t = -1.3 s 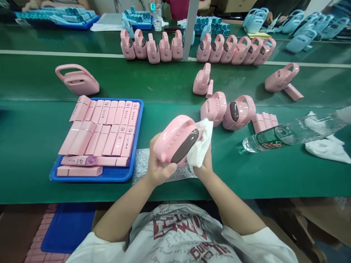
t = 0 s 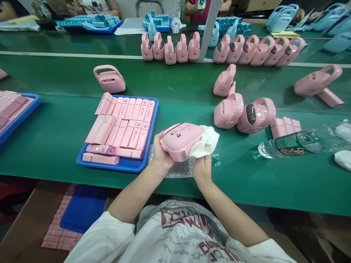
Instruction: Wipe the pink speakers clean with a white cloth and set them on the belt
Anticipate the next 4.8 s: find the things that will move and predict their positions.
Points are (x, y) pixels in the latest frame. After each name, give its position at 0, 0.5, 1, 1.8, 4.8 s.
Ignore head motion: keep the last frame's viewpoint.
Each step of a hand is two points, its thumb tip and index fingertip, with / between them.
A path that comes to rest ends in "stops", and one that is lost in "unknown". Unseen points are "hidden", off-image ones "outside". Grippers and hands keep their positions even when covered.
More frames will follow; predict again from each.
pink speaker with handle: (182, 141) (186, 143) (180, 138) (182, 122) (183, 141)
white cloth: (205, 142) (204, 127) (171, 171) hidden outside
left hand: (166, 130)/(179, 125) (173, 130)/(188, 125) (171, 129)/(175, 122) (186, 112)/(180, 111) (183, 155)/(163, 127)
right hand: (196, 147)/(198, 132) (200, 126)/(190, 129) (177, 177)/(168, 167) (307, 135)/(311, 136) outside

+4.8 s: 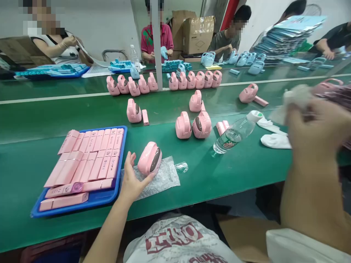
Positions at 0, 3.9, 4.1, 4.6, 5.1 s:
pink speaker with handle: (150, 159) hidden (145, 150) (148, 153) (141, 155)
white cloth: (293, 102) (145, 148) (142, 154) (138, 136) (134, 143)
right hand: (274, 111)/(273, 111) (147, 168)/(141, 151) (146, 172)/(138, 154) (148, 132)/(137, 137) (141, 161)/(132, 149)

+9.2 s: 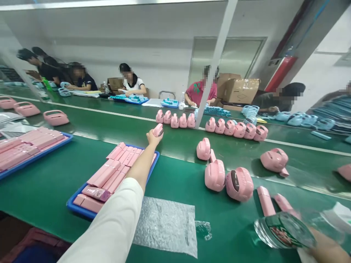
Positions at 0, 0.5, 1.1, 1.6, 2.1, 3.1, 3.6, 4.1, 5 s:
pink speaker with handle: (158, 131) (159, 138) (166, 136) stops
white cloth: hidden hidden (171, 156) (179, 175) (185, 193) (201, 194) (168, 215) (176, 214) (223, 189)
pink rectangular microphone: (116, 151) (116, 151) (117, 145) (154, 187) (175, 219) (184, 212) (181, 194) (180, 197) (180, 204)
pink rectangular microphone: (286, 205) (219, 172) (167, 145) (189, 153) stops
left hand: (160, 134)/(154, 131) (152, 138)/(149, 137) (121, 146)/(118, 144) (151, 186)/(162, 182) (172, 182)/(191, 202) (186, 204)/(192, 205) (184, 201)/(186, 208) unknown

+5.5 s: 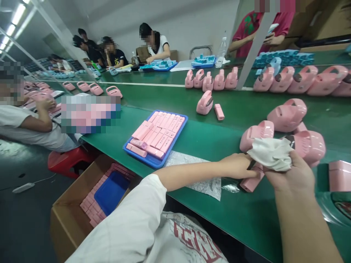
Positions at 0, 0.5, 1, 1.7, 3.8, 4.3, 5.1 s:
white cloth: (270, 153) (258, 154) (257, 153) (212, 155) (226, 150) (226, 156) (235, 155)
pink rectangular microphone: (252, 180) (254, 170) (254, 170) (254, 170) (254, 170) (254, 170) hidden
pink rectangular microphone: (146, 131) (148, 128) (154, 133) hidden (208, 163) hidden hidden
left hand: (258, 173)/(257, 165) (151, 127)/(149, 127) (163, 130)/(161, 124) (199, 137)/(220, 154) (210, 144)/(219, 158) unknown
right hand: (288, 149)/(281, 141) (274, 149)/(270, 143) (272, 148)/(268, 142) (214, 166)/(206, 157) (226, 159)/(213, 156) (245, 148)/(229, 153) (244, 152)/(242, 146)

